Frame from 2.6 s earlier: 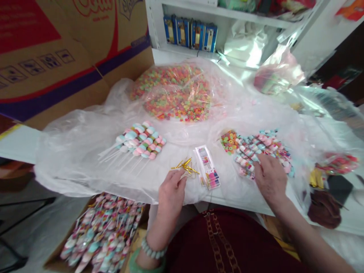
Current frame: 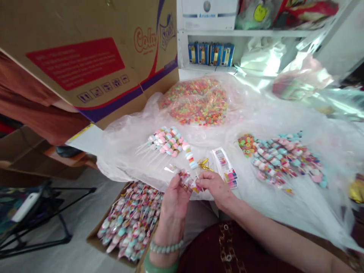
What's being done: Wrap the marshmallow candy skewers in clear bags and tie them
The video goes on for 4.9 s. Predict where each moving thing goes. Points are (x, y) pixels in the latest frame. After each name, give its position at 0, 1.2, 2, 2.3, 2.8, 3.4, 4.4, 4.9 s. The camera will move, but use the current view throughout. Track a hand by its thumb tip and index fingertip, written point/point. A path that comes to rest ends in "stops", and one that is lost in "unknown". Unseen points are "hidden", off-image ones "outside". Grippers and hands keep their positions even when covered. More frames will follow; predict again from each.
clear printed candy bag: (182, 177) (205, 215) (160, 187) (163, 183) (165, 184) (165, 186) (178, 181) (180, 183)
pastel marshmallow skewer: (191, 158) (197, 188) (186, 190) (191, 188) (192, 188) (190, 192) (192, 190) (192, 190)
left hand: (180, 174)/(183, 172) (201, 201)/(201, 205) (157, 185)/(159, 184) (162, 179)/(164, 181) (165, 181)/(166, 182) (166, 181)/(166, 184) (182, 181)/(185, 182) (187, 181)/(190, 183)
right hand: (196, 183)/(200, 188) (209, 219)/(213, 219) (211, 200)/(213, 207) (215, 197)/(213, 201) (215, 197)/(216, 203) (212, 203)/(215, 209) (211, 203)/(212, 206) (211, 202)/(212, 208)

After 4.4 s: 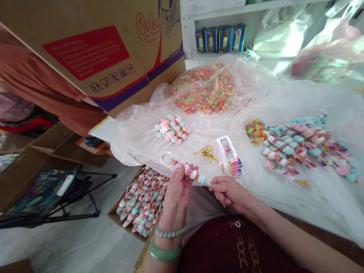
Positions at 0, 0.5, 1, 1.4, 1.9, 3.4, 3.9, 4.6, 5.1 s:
clear printed candy bag: (178, 165) (180, 167) (178, 164) (181, 164) (189, 165) (185, 160) (203, 159) (228, 158) (189, 157)
pastel marshmallow skewer: (192, 174) (191, 174) (192, 174) (195, 173) (198, 170) (187, 163) (203, 162) (226, 160) (189, 159)
left hand: (183, 165)/(185, 166) (187, 165)/(190, 167) (181, 163)/(183, 161) (186, 161)/(187, 161) (197, 165)/(200, 167) (207, 166)/(205, 169) unknown
right hand: (210, 187)/(211, 191) (211, 187)/(212, 192) (213, 184)/(213, 190) (212, 187)/(212, 188) (210, 182)/(212, 186) (205, 183)/(203, 183) unknown

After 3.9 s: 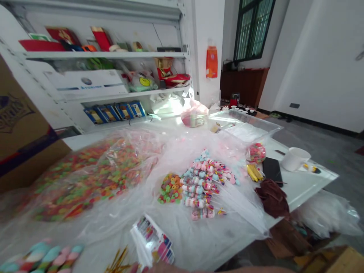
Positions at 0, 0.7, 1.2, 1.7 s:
clear printed candy bag: outside (145, 269) outside outside

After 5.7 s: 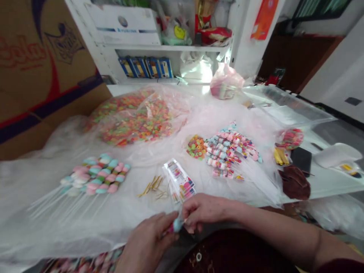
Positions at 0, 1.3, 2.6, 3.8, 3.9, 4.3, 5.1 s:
clear printed candy bag: (179, 179) (180, 165) (82, 272) (96, 229) (90, 234) (93, 241) (97, 240)
pastel marshmallow skewer: hidden hidden (72, 207) (144, 216) (143, 219) (138, 228) (142, 226)
left hand: (177, 231)/(176, 212) (158, 216)/(161, 214) (70, 267)/(68, 265) (97, 230)/(96, 232) (90, 233)/(91, 234) (88, 241)/(88, 239) (96, 238)/(96, 239)
right hand: (188, 220)/(188, 222) (188, 169)/(188, 173) (69, 228)/(73, 229) (171, 221)/(173, 227) (171, 222)/(170, 225) (169, 229)/(165, 230) (169, 226)/(169, 232)

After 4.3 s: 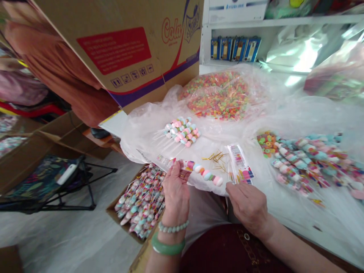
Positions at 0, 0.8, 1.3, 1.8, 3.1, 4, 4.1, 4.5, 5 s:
clear printed candy bag: (177, 165) (178, 166) (179, 166) (195, 166) (183, 164) (189, 164) (189, 162) (187, 160) (184, 160)
pastel marshmallow skewer: (207, 174) (206, 175) (208, 175) (205, 184) (208, 170) (205, 172) (205, 174) (204, 174) (199, 175)
left hand: (178, 163)/(179, 162) (181, 164)/(181, 164) (180, 165)/(179, 166) (199, 165)/(197, 166) (186, 165)/(186, 163) (203, 168)/(204, 164) (199, 166)/(200, 161) (195, 159)/(205, 164) (187, 159)/(194, 157)
right hand: (230, 190)/(225, 189) (227, 189)/(224, 193) (227, 188)/(226, 193) (223, 193)/(225, 200) (227, 185)/(224, 190) (220, 187)/(219, 192) (220, 188)/(220, 193) (220, 189)/(218, 193) (214, 192)/(213, 195)

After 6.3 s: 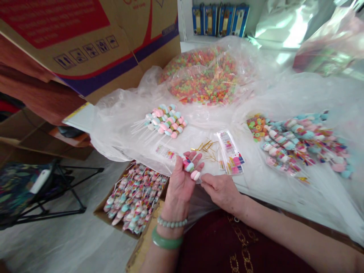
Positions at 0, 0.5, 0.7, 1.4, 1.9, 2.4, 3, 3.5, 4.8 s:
clear printed candy bag: (173, 155) (166, 159) (167, 159) (177, 152) (172, 155) (171, 157) (176, 155) (178, 156) (185, 160)
left hand: (180, 155)/(190, 155) (178, 156)/(187, 156) (179, 155)/(188, 155) (183, 155)/(190, 153) (180, 153)/(187, 153) (182, 157)/(185, 155) (182, 155)/(187, 155) (190, 155)/(194, 160) (181, 154)/(190, 154)
right hand: (203, 182)/(203, 187) (207, 178)/(207, 183) (208, 177)/(206, 181) (205, 179)/(206, 180) (206, 182)/(207, 181) (206, 179)/(207, 185) (204, 186)/(204, 187) (207, 177)/(203, 181) (209, 175)/(211, 182)

